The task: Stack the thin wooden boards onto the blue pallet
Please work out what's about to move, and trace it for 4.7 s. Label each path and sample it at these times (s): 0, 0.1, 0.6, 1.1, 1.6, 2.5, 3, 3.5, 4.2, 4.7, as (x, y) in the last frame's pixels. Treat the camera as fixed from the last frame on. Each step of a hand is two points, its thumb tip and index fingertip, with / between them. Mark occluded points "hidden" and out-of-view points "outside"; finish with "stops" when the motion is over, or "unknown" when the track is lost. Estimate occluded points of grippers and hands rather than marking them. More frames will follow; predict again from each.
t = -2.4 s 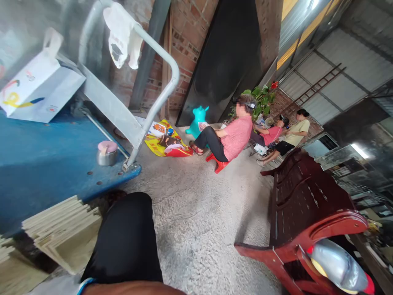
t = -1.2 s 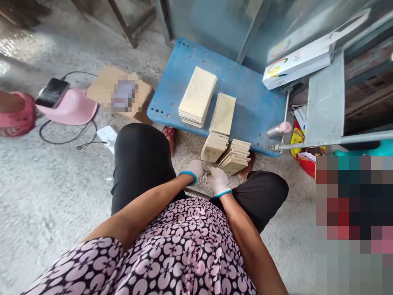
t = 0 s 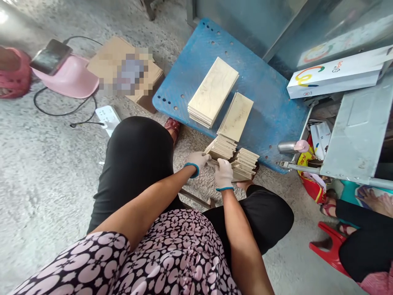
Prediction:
bunch of thin wooden boards: (236, 117) (236, 117) (236, 117) (236, 117) (237, 117) (238, 115) (241, 116) (258, 109) (246, 126) (243, 152)
left hand: (209, 158)/(210, 161) (210, 154)/(210, 157) (224, 148)/(224, 138) (227, 137)/(222, 129) (226, 133)/(223, 127) (227, 127)/(225, 126) (238, 124)/(236, 126) (248, 122)/(245, 121) (247, 116)/(246, 115) (237, 157)/(233, 147)
right hand: (217, 165)/(216, 162) (219, 164)/(218, 161) (240, 145)/(238, 143) (238, 137)/(238, 141) (236, 135)/(234, 138) (241, 128)/(240, 131) (248, 126)/(243, 126) (264, 130)/(260, 127) (257, 148)/(260, 139) (254, 159)/(256, 151)

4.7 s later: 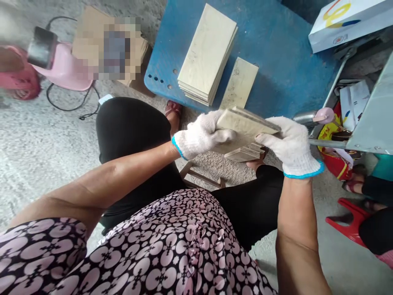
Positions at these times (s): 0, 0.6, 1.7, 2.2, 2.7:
bunch of thin wooden boards: (244, 129) (213, 152) (217, 149) (215, 148) (215, 146)
left hand: (234, 135)/(231, 124) (193, 144)/(197, 142) (207, 150)/(208, 146) (206, 148)/(206, 147) (207, 145)/(207, 143)
right hand: (255, 136)/(258, 127) (223, 161)/(223, 155) (220, 153)/(220, 150) (220, 153)/(220, 148) (222, 149)/(220, 146)

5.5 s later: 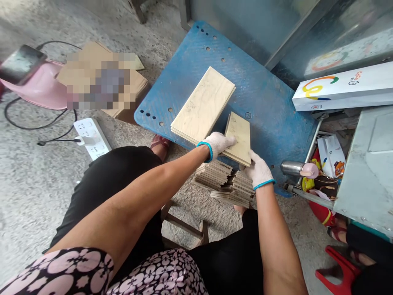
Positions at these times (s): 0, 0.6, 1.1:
bunch of thin wooden boards: (238, 138) (257, 169) (255, 178)
left hand: (237, 142)/(231, 145) (247, 178)/(238, 174) (228, 198)/(225, 188)
right hand: (246, 152)/(246, 152) (292, 151)/(275, 146) (288, 165)/(284, 162)

